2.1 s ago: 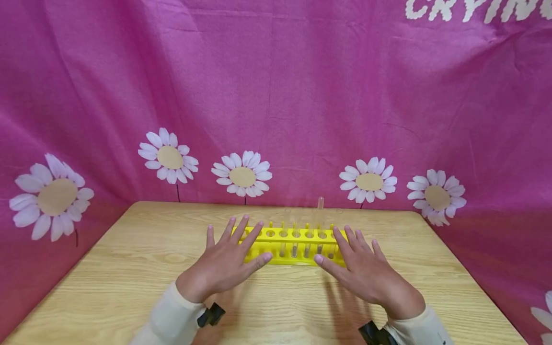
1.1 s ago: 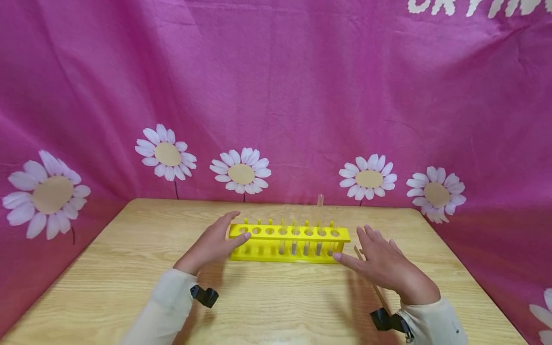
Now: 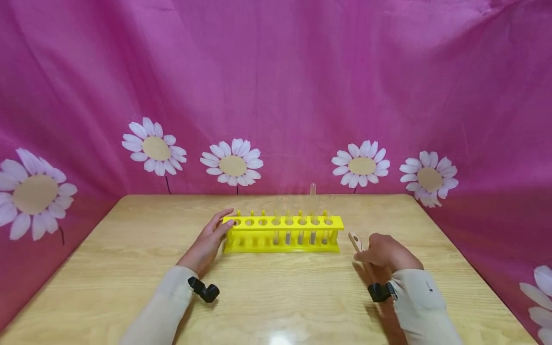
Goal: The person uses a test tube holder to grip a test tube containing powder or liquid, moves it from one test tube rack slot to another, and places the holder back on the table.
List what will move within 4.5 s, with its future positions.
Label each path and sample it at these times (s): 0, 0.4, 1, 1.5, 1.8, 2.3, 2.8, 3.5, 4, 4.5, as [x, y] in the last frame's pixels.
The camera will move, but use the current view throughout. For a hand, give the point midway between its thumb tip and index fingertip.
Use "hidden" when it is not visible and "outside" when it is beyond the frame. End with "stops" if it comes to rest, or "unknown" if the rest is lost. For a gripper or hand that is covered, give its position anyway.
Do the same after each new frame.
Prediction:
wooden test tube holder: [365, 261] [363, 257] [352, 247] [361, 217] [334, 188] [271, 177] [267, 183] [271, 189] [271, 192] [273, 197]
right hand: [363, 254] [364, 256] [368, 254] [376, 230] [363, 200] [324, 197] [312, 209] [304, 213] stops

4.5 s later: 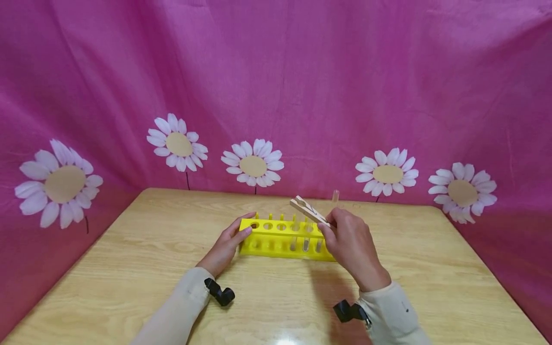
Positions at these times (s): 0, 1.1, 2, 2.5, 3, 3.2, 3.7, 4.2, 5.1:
wooden test tube holder: [317, 218] [313, 228] [313, 231] [313, 229] [314, 224] [316, 219] [320, 210] [308, 210] [300, 215]
small glass test tube with pale contents: [295, 227] [295, 227] [296, 227] [296, 226] [297, 219] [299, 211] [301, 204] [289, 202] [282, 207]
right hand: [324, 224] [321, 233] [319, 236] [319, 234] [320, 229] [322, 226] [325, 219] [313, 216] [305, 223]

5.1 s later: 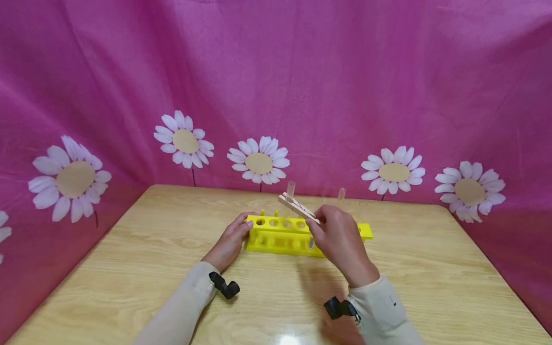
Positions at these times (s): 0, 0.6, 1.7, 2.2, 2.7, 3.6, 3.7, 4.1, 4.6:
small glass test tube with pale contents: [288, 204] [288, 213] [289, 218] [286, 224] stops

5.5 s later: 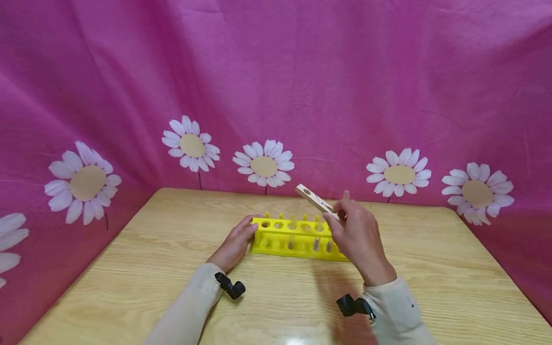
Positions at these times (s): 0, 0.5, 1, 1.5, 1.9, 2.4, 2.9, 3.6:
wooden test tube holder: [324, 206] [352, 209] [372, 203] [401, 206] [405, 219] [401, 240] [394, 258] hidden
right hand: [329, 214] [353, 214] [373, 206] [401, 208] [403, 220] [402, 245] [398, 260] unknown

